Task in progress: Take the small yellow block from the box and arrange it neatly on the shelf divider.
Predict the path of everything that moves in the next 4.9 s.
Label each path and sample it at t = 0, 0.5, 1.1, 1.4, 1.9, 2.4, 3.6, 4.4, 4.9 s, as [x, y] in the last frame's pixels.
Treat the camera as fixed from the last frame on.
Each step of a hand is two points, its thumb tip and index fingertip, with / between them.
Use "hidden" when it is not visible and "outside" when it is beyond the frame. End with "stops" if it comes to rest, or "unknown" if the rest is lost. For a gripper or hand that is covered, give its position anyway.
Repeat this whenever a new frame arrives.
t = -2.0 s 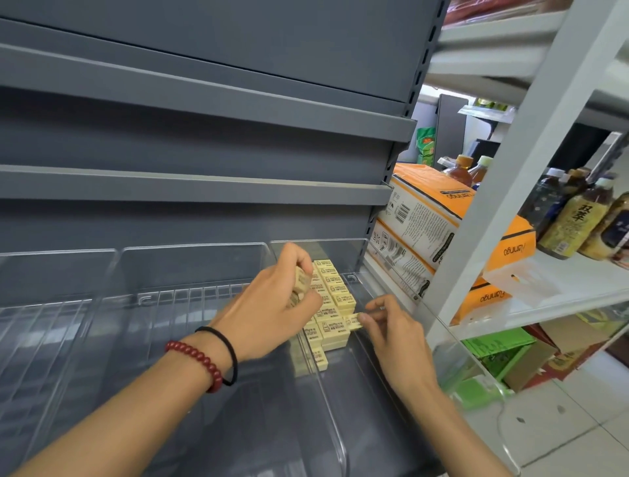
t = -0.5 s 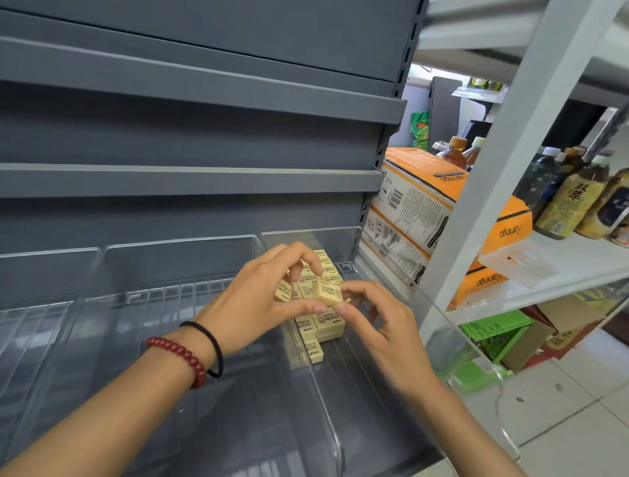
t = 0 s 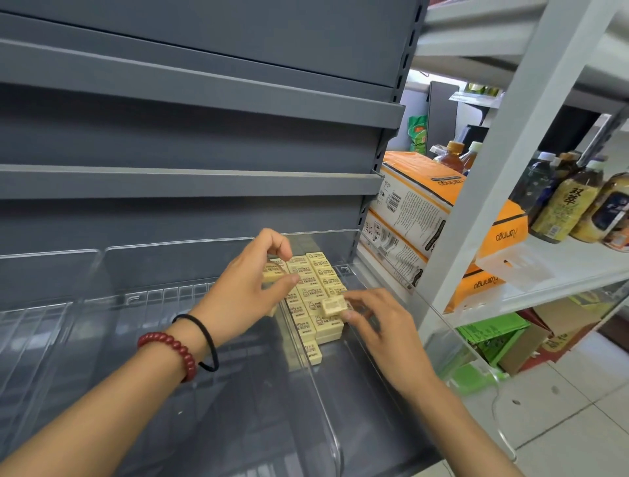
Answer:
small yellow eraser block: [334, 305] [329, 323] [340, 300] [342, 303] stops
small yellow eraser block: [272, 272] [270, 272] [279, 254] [293, 257] [301, 269] [315, 278] [348, 326] [347, 331] [347, 331]
small yellow eraser block: [272, 310] [263, 304] [262, 302] hidden hidden hidden [259, 250] [292, 275] [351, 283]
left hand: [299, 269]/[290, 258] [295, 245]/[287, 253] [287, 254]/[294, 252] [300, 259]/[309, 252] [304, 275]/[307, 253] [314, 291]/[307, 264] [279, 258]/[263, 248] [301, 294]/[315, 264] [296, 273]/[286, 262]
right hand: [343, 310]/[337, 294] [317, 329]/[312, 319] [345, 308]/[337, 291] [355, 310]/[343, 300] [347, 305]/[342, 289] [319, 306]/[326, 272] [349, 324]/[347, 316] [313, 277]/[314, 260] [344, 285]/[333, 275]

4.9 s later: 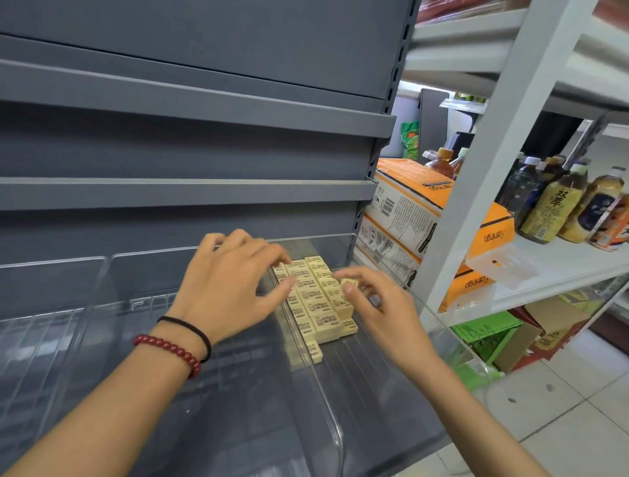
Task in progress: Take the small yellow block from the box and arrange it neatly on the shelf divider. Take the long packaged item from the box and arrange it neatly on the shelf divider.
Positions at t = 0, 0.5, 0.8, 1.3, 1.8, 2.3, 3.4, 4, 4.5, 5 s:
small yellow eraser block: [349, 284] [348, 320] [349, 320] [351, 319] [355, 326] stops
left hand: [297, 276]/[287, 266] [269, 259]/[262, 266] [267, 260]/[262, 265] [267, 266]/[265, 269] [201, 275]/[198, 275] [78, 309]/[78, 312] outside unknown
right hand: [342, 286]/[332, 277] [346, 320]/[350, 318] [347, 329]/[345, 308] [347, 326]/[341, 293] [354, 323]/[344, 286] [339, 313]/[336, 303] outside outside outside outside

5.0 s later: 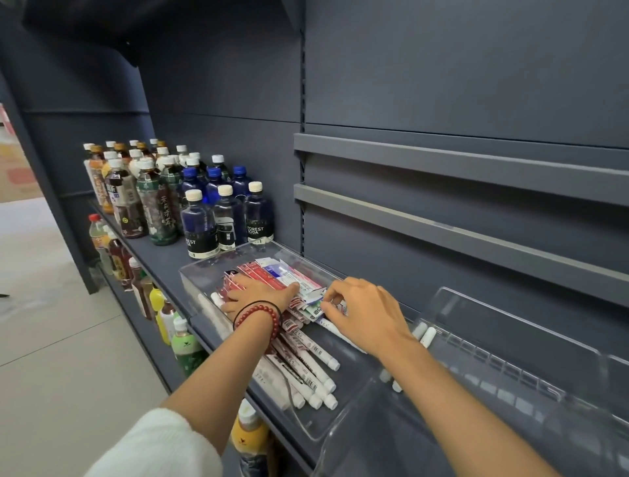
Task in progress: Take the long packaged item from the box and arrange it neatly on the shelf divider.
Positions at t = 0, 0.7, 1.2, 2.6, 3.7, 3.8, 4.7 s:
bunch of red pen refill packets: [260, 290] [271, 301] [261, 297] hidden [557, 426] [542, 425] [597, 450]
white refill packet with black top: hidden hidden hidden hidden outside [608, 475] outside
green and white refill packet with black top: hidden hidden hidden hidden [603, 367] [584, 370] outside
left hand: [297, 282]/[231, 279] [291, 291]/[237, 281] [276, 281]/[236, 274] unknown

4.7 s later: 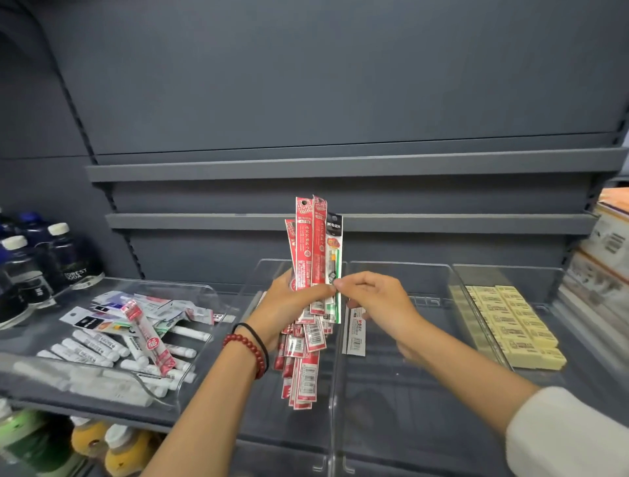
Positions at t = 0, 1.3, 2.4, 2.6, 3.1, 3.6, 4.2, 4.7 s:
bunch of red pen refill packets: [306, 300] [289, 301] [310, 306] stops
green and white refill packet with black top: [334, 268] [355, 322] [362, 333] stops
red pen refill packet: hidden hidden [348, 271] [352, 274] [383, 322] [371, 327] stops
red pen refill packet: hidden hidden hidden [340, 264] [341, 279] [336, 276] [343, 274] [392, 321]
left hand: [337, 287]/[330, 274] [313, 284]/[304, 275] [341, 291]/[333, 284] [342, 293]/[333, 284] [341, 295]/[332, 288] [337, 292]/[329, 285] [338, 289]/[330, 280] [334, 272]/[333, 284]
right hand: [336, 279]/[334, 283] [355, 328]/[354, 308] [352, 274]/[349, 278] [354, 277]/[350, 280] [385, 320]/[385, 315] [370, 323]/[369, 310] [341, 278]/[335, 275] [388, 320]/[397, 305]

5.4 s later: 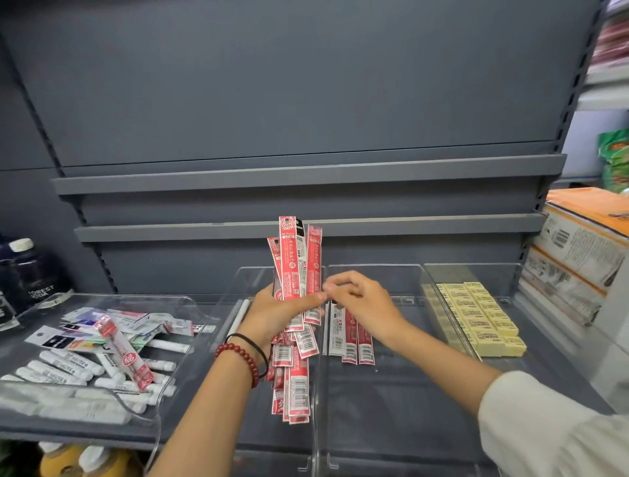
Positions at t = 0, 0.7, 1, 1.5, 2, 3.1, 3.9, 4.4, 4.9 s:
bunch of red pen refill packets: [293, 318] [303, 323] [297, 321] [295, 321] [302, 329] [289, 326] [300, 328] [294, 325] [296, 332]
red pen refill packet: [313, 272] [343, 269] [376, 323] [374, 341] stops
white refill packet with black top: [301, 251] [322, 268] [322, 273] [318, 276] [330, 278] [333, 332] stops
red pen refill packet: hidden hidden hidden hidden hidden [299, 283] [376, 305] [387, 337] [394, 348]
red pen refill packet: hidden hidden hidden hidden hidden hidden [319, 305] [313, 298] [343, 290]
left hand: [329, 298]/[315, 287] [336, 279]/[332, 292] [311, 283]/[318, 294] [316, 290]/[314, 287] [329, 298]/[327, 295] [324, 297]/[308, 290] [324, 294]/[316, 292] [320, 289]/[311, 287] [330, 298]/[320, 291]
right hand: [324, 286]/[323, 284] [343, 274]/[350, 266] [375, 323]/[377, 314] [350, 280]/[352, 283] [334, 282]/[341, 270] [327, 276]/[329, 282] [367, 301]/[379, 295] [364, 316]/[369, 304] [348, 280]/[343, 287]

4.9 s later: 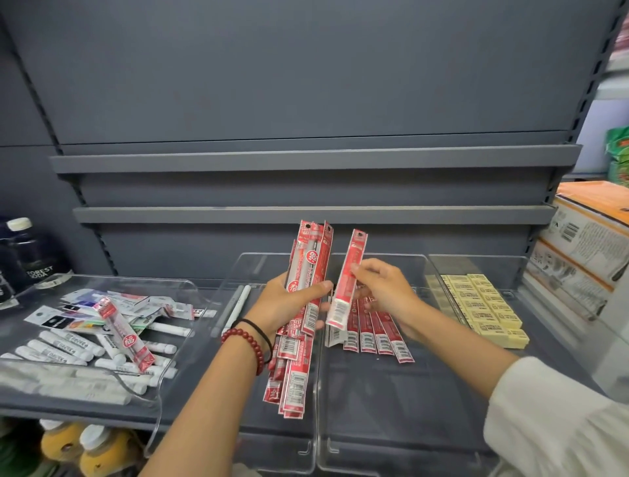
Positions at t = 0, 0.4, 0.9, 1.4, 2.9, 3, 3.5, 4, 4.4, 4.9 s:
red pen refill packet: [347, 278] [380, 315] [382, 319] [390, 332] stops
red pen refill packet: hidden [317, 279] [315, 279] [321, 281] [373, 334] stops
red and silver pen refill packet: hidden hidden hidden hidden [327, 284] [331, 283] [369, 260] [363, 304] hidden hidden
red and silver pen refill packet: hidden hidden hidden hidden [312, 276] [312, 276] [301, 285] [301, 285] [313, 291] [329, 293]
left hand: [333, 285]/[323, 279] [332, 285]/[322, 278] [329, 285]/[318, 279] [337, 290]/[326, 283] [335, 290]/[325, 279] [336, 286]/[327, 279] [325, 282]/[316, 276] [322, 279]/[315, 272] [337, 294]/[326, 289] [340, 298]/[329, 297]
right hand: [351, 268]/[347, 276] [382, 304]/[377, 305] [372, 318]/[374, 302] [330, 275]/[331, 279] [328, 279]/[329, 283] [332, 277]/[330, 285] [368, 268]/[364, 263] [354, 316]/[348, 300] [333, 276]/[332, 284] [338, 277]/[346, 269]

